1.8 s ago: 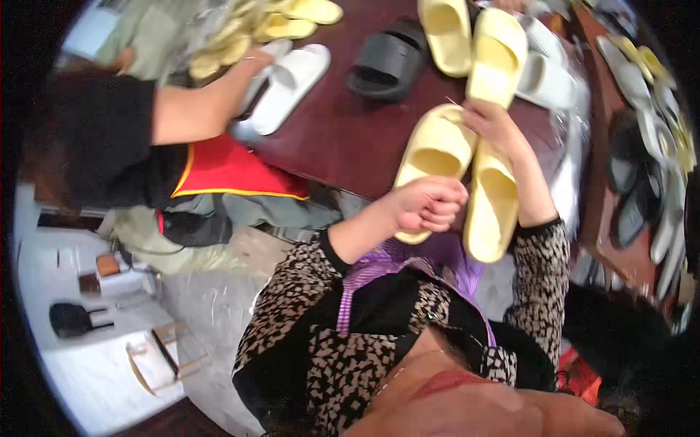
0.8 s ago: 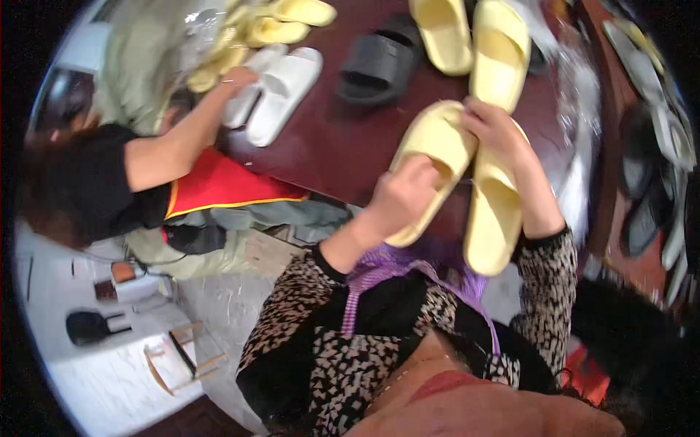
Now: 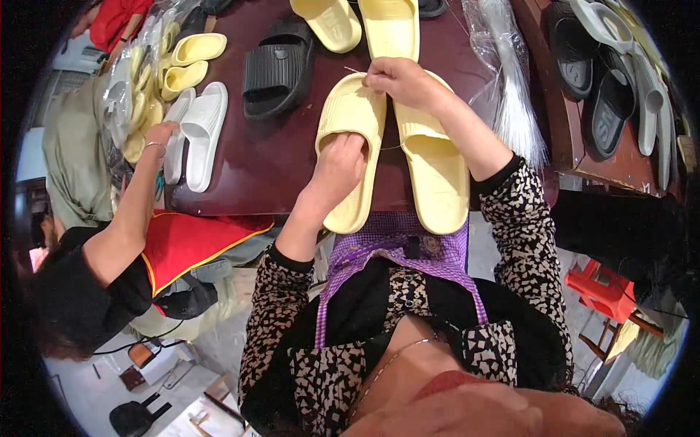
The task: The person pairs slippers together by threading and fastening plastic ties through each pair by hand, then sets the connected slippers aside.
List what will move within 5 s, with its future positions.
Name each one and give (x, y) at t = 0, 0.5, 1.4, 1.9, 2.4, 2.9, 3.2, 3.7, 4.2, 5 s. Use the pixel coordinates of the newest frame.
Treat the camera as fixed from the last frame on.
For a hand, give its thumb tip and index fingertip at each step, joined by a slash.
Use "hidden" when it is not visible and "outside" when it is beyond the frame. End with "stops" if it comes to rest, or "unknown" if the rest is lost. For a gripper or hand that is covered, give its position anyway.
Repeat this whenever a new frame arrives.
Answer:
yellow slide slipper: (352, 147) (353, 149) (362, 145) (379, 147) (377, 149) stops
thin clear plastic tie: (359, 72) (355, 78) (366, 65) (396, 49) (386, 56) (389, 53) (389, 57) (386, 63) (388, 54) (391, 50)
left hand: (359, 152)/(362, 142) (361, 154)/(362, 146) (345, 103)/(341, 81) (383, 51)/(386, 52) (377, 55)/(379, 54) (377, 54)/(380, 53) (378, 55)/(384, 58) (373, 61)/(378, 66) (377, 62)/(384, 68) (383, 60)/(386, 61)
right hand: (367, 81)/(371, 83) (365, 86)/(367, 87) (377, 56)/(374, 59) (411, 46)/(406, 46) (397, 65)/(394, 62) (403, 64)/(398, 61) (402, 65)/(397, 61) (399, 68)/(394, 65) (404, 66)/(399, 62) (400, 57)/(403, 60)

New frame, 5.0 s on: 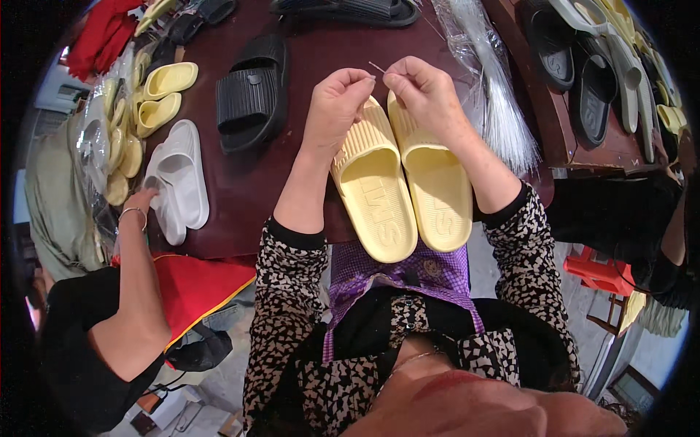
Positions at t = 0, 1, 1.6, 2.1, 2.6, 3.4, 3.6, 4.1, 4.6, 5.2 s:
yellow slide slipper: (374, 181) (373, 180) (376, 180) (371, 168) (377, 164) (490, 139) (525, 115) (582, 57) (594, 33) (594, 33)
yellow slide slipper: (435, 177) (436, 176) (439, 176) (436, 163) (437, 145) (549, 97) (584, 86) (623, 36) stops
thin clear plastic tie: (377, 69) (370, 86) (373, 90) (367, 70) (369, 72) hidden hidden hidden hidden hidden
left hand: (370, 81)/(372, 81) (363, 84)/(364, 83) (369, 89)/(368, 90) (343, 65)/(344, 66) (338, 62)/(340, 63) (321, 61)/(323, 57) (321, 64)/(323, 60) (330, 77)/(332, 72) (316, 88)/(318, 83) (320, 84)/(322, 79)
right hand: (387, 77)/(390, 79) (386, 89)/(385, 86) (385, 93)/(385, 90) (435, 118)/(436, 110) (401, 170)/(398, 154) (506, 116)/(506, 109) (539, 94)/(536, 83) (600, 29)/(596, 25) unknown

